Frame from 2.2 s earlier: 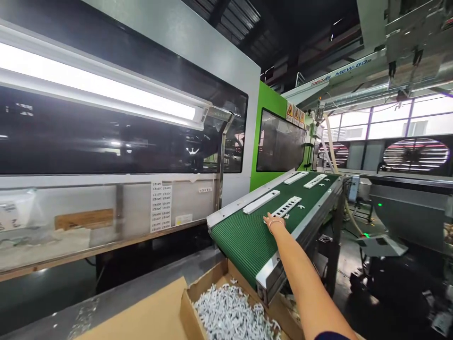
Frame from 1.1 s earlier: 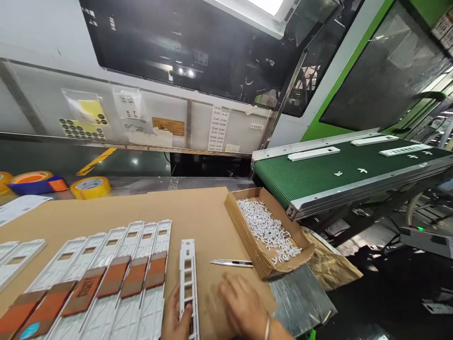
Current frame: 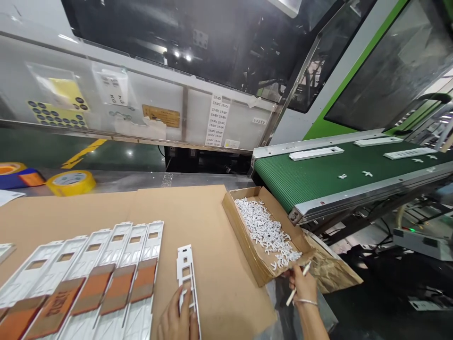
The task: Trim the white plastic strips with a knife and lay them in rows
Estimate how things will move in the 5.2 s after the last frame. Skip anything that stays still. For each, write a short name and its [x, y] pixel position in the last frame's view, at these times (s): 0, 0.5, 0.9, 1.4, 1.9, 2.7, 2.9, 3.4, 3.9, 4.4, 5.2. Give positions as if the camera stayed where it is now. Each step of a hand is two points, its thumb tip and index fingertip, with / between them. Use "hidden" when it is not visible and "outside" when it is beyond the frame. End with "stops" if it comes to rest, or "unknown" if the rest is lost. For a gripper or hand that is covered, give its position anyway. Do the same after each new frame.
white slotted plastic strip: [187, 283] [189, 284] [190, 280] [193, 280] stops
small trimming knife: [298, 284] [290, 273] [279, 301] [207, 269] [200, 266] [198, 264] [199, 264] [203, 265] [203, 261] [208, 242] [210, 231]
cardboard box of white plastic scraps: [267, 233] [261, 222] stops
left hand: [188, 310]/[188, 289] [189, 309]/[190, 288] [197, 309]/[197, 280] [200, 317]/[202, 285] [206, 311]/[201, 286] stops
right hand: [291, 256]/[288, 267] [283, 250]/[280, 254] [282, 284]/[276, 278] [215, 280]/[209, 267] [208, 271]/[205, 268] [207, 267]/[204, 267] [206, 267]/[205, 268] [210, 268]/[209, 268] [211, 264]/[210, 262] [205, 253]/[208, 255] [205, 244]/[207, 245]

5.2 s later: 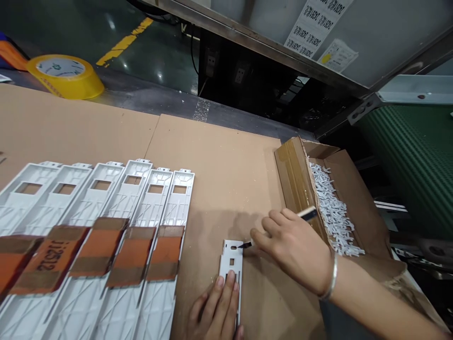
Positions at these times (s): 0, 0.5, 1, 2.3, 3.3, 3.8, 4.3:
white slotted plastic strip: [231, 268] [231, 289] [230, 294] [223, 273] stops
small trimming knife: [277, 228] [311, 314] outside [239, 271] [254, 234] [221, 219] [259, 237]
left hand: [240, 315]/[238, 285] [235, 336]/[243, 310] outside/[229, 319] [222, 326]/[227, 293] [214, 318]/[229, 295] unknown
right hand: [258, 236]/[260, 239] [312, 325]/[296, 298] outside/[350, 327] [247, 275]/[238, 266] [243, 245]/[245, 246] [220, 238]/[227, 249] [256, 239]/[254, 232]

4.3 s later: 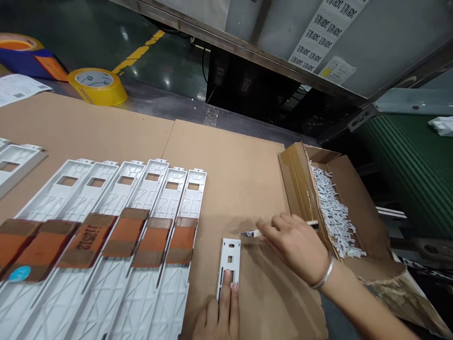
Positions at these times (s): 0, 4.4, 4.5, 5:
small trimming knife: [265, 232] [298, 325] [298, 325] [280, 284]
stack of long white plastic strips: [442, 126] outside outside outside
left hand: [225, 315]/[234, 285] outside outside outside
right hand: [262, 234]/[260, 228] [345, 296]/[311, 254] [288, 266]/[277, 247] [281, 278]/[271, 271]

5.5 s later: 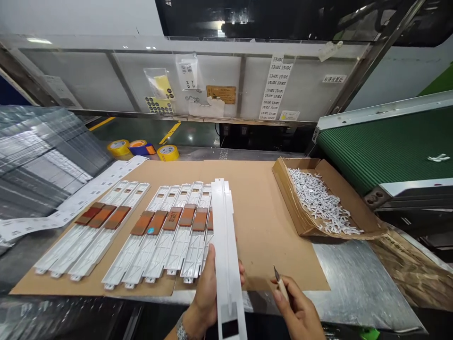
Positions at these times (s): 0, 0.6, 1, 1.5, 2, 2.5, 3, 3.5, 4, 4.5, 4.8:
small trimming knife: [282, 287] [273, 269] [271, 265] [271, 265] [270, 263] [268, 264] [272, 282] outside [237, 332] [233, 329] [233, 328]
stack of long white plastic strips: [226, 260] [248, 271] [247, 273] [245, 274] [245, 275] [245, 277] [204, 247] [195, 242] stops
left hand: [217, 244]/[240, 256] [232, 272]/[260, 313] [233, 280]/[240, 271] [231, 278]/[252, 281] [230, 278]/[248, 278] [232, 275]/[256, 302] [195, 226]/[216, 222] [187, 217]/[201, 209] [185, 220]/[197, 210] [186, 220]/[201, 209] [186, 221]/[201, 210]
right hand: [275, 289]/[269, 277] [252, 262]/[248, 244] [257, 254]/[255, 272] [256, 254]/[255, 271] [255, 253]/[248, 263] [248, 262]/[247, 264] [270, 286]/[262, 277] outside/[232, 333] [241, 333]/outside [236, 326]/outside [235, 327]/outside

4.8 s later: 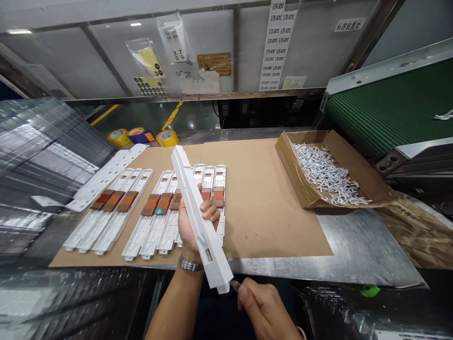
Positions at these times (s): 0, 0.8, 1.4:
small trimming knife: [237, 286] [238, 287] [232, 303]
right hand: [239, 285]/[241, 313] [241, 286]/[243, 316] [237, 300]/[240, 331]

